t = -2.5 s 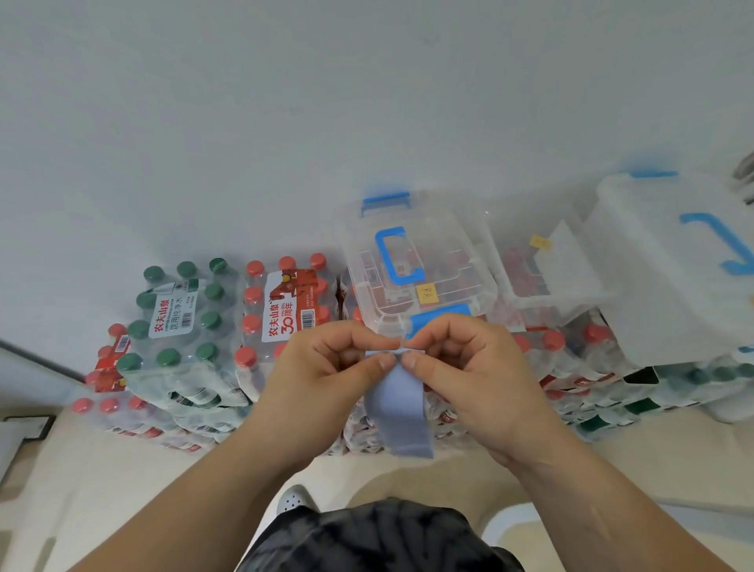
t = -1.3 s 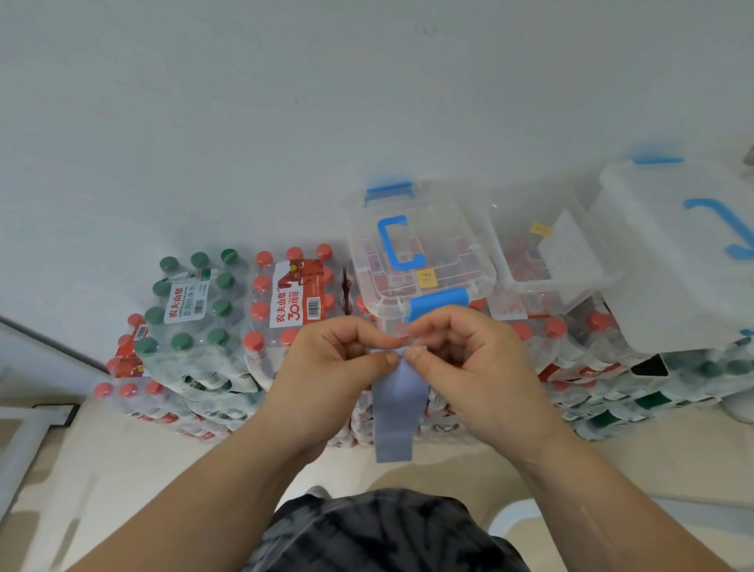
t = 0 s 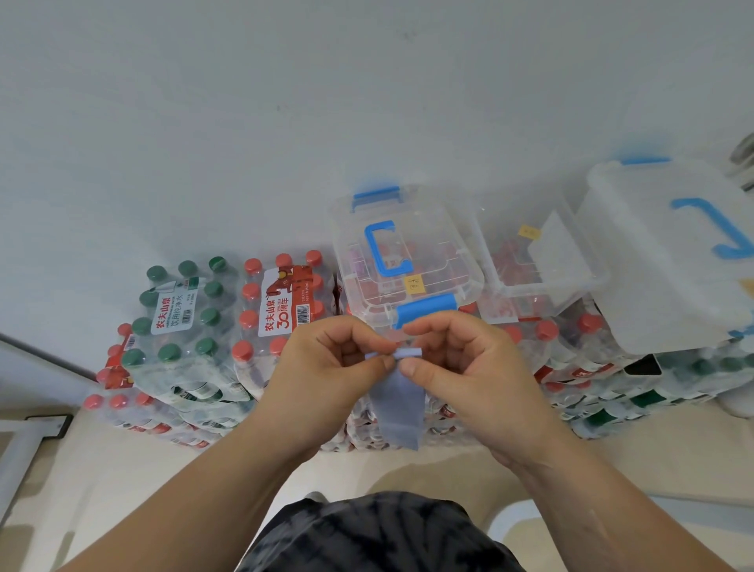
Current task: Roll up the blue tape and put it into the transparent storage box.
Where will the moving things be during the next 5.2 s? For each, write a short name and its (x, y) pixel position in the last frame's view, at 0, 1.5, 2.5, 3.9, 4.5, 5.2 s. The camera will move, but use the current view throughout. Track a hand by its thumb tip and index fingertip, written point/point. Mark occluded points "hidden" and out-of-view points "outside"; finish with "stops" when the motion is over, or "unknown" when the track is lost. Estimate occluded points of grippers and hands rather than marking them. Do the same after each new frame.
light blue tape: (398, 395) (401, 389) (408, 389) (400, 374) stops
left hand: (389, 360)/(394, 350) (402, 352)/(408, 337) (396, 361)/(403, 339) (379, 343)/(388, 319) (383, 342)/(396, 323) (383, 338)/(395, 319)
right hand: (404, 360)/(403, 332) (418, 343)/(415, 336) (410, 347)/(414, 343) (397, 366)/(423, 348) (408, 354)/(420, 346) (414, 347)/(420, 347)

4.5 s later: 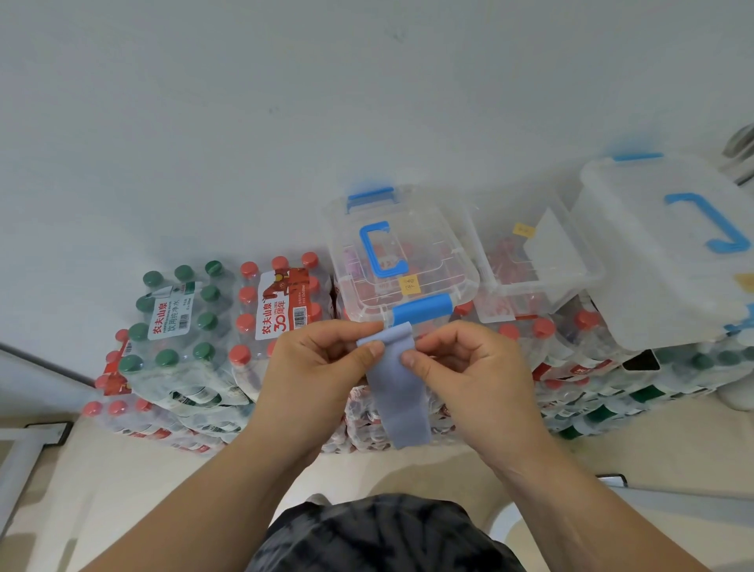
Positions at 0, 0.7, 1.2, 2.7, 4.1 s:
light blue tape: (396, 380) (394, 376) (397, 369) (412, 372) (431, 375)
left hand: (378, 344)/(390, 325) (378, 340)/(389, 320) (381, 337)/(387, 314) (386, 334)/(395, 314) (411, 343)/(419, 335)
right hand: (403, 356)/(415, 347) (409, 348)/(415, 347) (405, 345)/(405, 337) (418, 351)/(430, 344) (424, 335)/(426, 309)

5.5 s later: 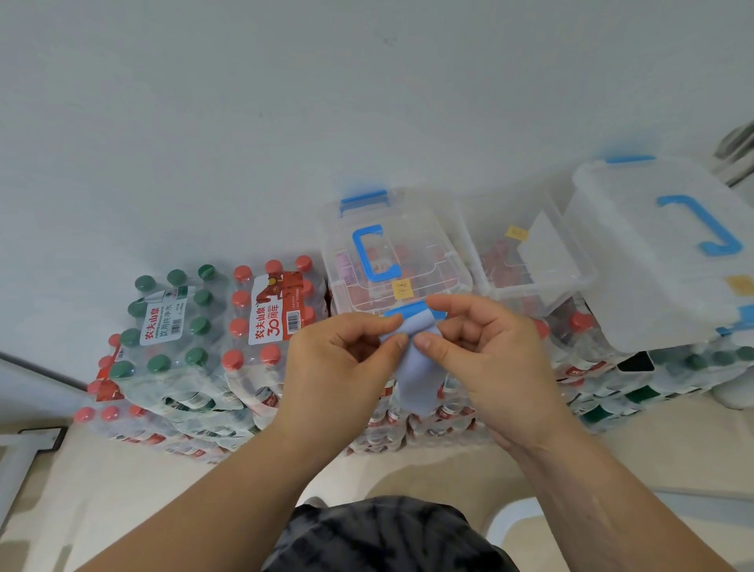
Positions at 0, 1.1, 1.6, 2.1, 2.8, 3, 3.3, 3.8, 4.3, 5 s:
light blue tape: (417, 361) (413, 373) (417, 374) (397, 359) (403, 372) (411, 383) (408, 367) (419, 371) (426, 376) (415, 360)
left hand: (401, 336)/(405, 319) (395, 349)/(403, 324) (392, 343)/(399, 325) (382, 336)/(389, 315) (382, 336)/(388, 319) (387, 342)/(392, 325) (391, 350)/(398, 338) (393, 347)/(402, 334) (398, 364)/(402, 338) (392, 339)/(400, 320)
right hand: (420, 336)/(425, 300) (423, 334)/(432, 315) (417, 336)/(427, 323) (398, 354)/(414, 345) (413, 344)/(435, 357) (410, 345)/(430, 351) (418, 346)/(425, 336) (417, 334)/(433, 338) (423, 329)/(420, 317) (427, 320)/(427, 315)

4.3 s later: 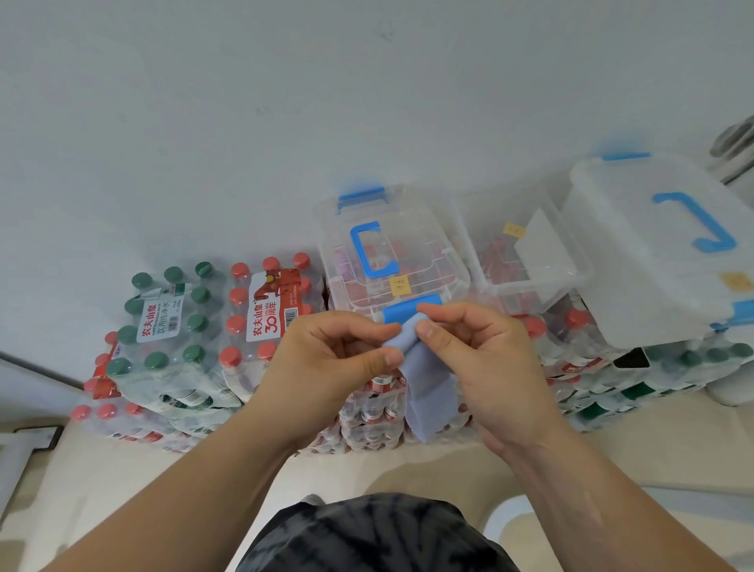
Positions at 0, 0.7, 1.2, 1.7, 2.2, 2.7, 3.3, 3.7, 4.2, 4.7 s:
light blue tape: (424, 370) (413, 355) (415, 356) (418, 360) (410, 360) (416, 363) (415, 355) (407, 354) (413, 359) (411, 361)
left hand: (396, 359)/(399, 333) (390, 334)/(398, 315) (390, 335)/(392, 311) (387, 340)/(396, 309) (383, 344)/(392, 315) (396, 341)/(400, 322) (391, 340)/(397, 316) stops
right hand: (421, 324)/(417, 312) (425, 315)/(425, 310) (425, 323)/(428, 314) (427, 319)/(432, 329) stops

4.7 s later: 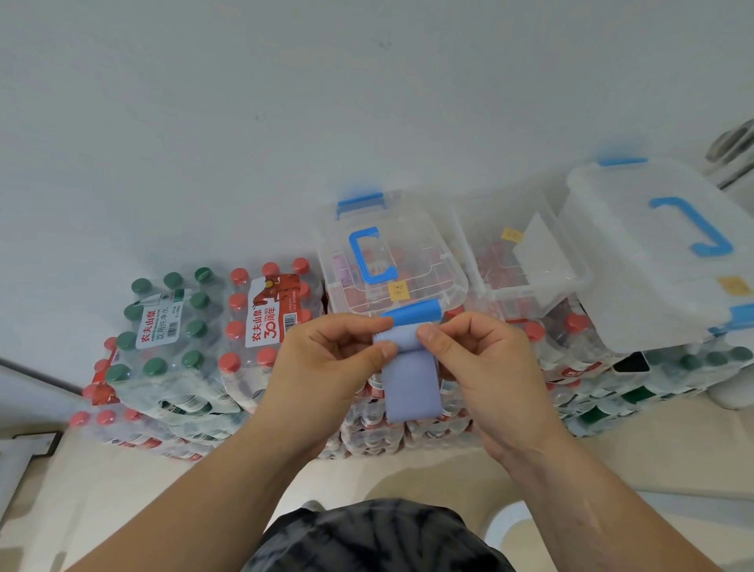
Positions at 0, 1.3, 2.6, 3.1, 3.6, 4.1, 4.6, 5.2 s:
light blue tape: (409, 367) (409, 355) (414, 339) (416, 337) (404, 303) (385, 287) (438, 256) (702, 260)
left hand: (389, 345)/(393, 322) (390, 341)/(395, 322) (399, 358)/(404, 329) (439, 378)/(433, 311) (416, 333)/(421, 275) (387, 314)/(406, 269) (431, 272)/(450, 235) (661, 270)/(679, 228)
right hand: (424, 324)/(426, 339) (427, 329)/(425, 341) (431, 329)/(439, 312) (415, 324)/(446, 283) (403, 300)/(438, 267) (380, 284)/(414, 257) (440, 257)/(454, 243) (705, 261)/(728, 244)

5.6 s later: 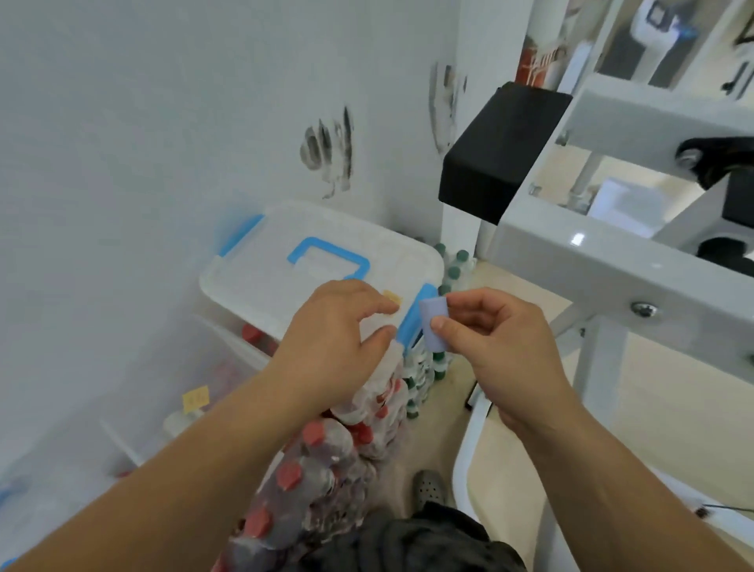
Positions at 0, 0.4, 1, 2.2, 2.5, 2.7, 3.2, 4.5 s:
light blue tape: (435, 322) (431, 323) (438, 319) (323, 282) (321, 281) (321, 283) (326, 286) (418, 316)
left hand: (387, 328)/(391, 308) (400, 314)/(407, 308) (408, 311)/(411, 308) (270, 287)/(247, 259) (263, 287)/(239, 257) (266, 287)/(236, 247) (275, 286)/(232, 238) (358, 377)/(358, 350)
right hand: (434, 318)/(440, 303) (429, 315)/(433, 306) (439, 311)/(445, 300) (320, 274)/(324, 266) (320, 268)/(326, 265) (319, 273)/(325, 268) (326, 273)/(333, 267) (417, 308)/(423, 297)

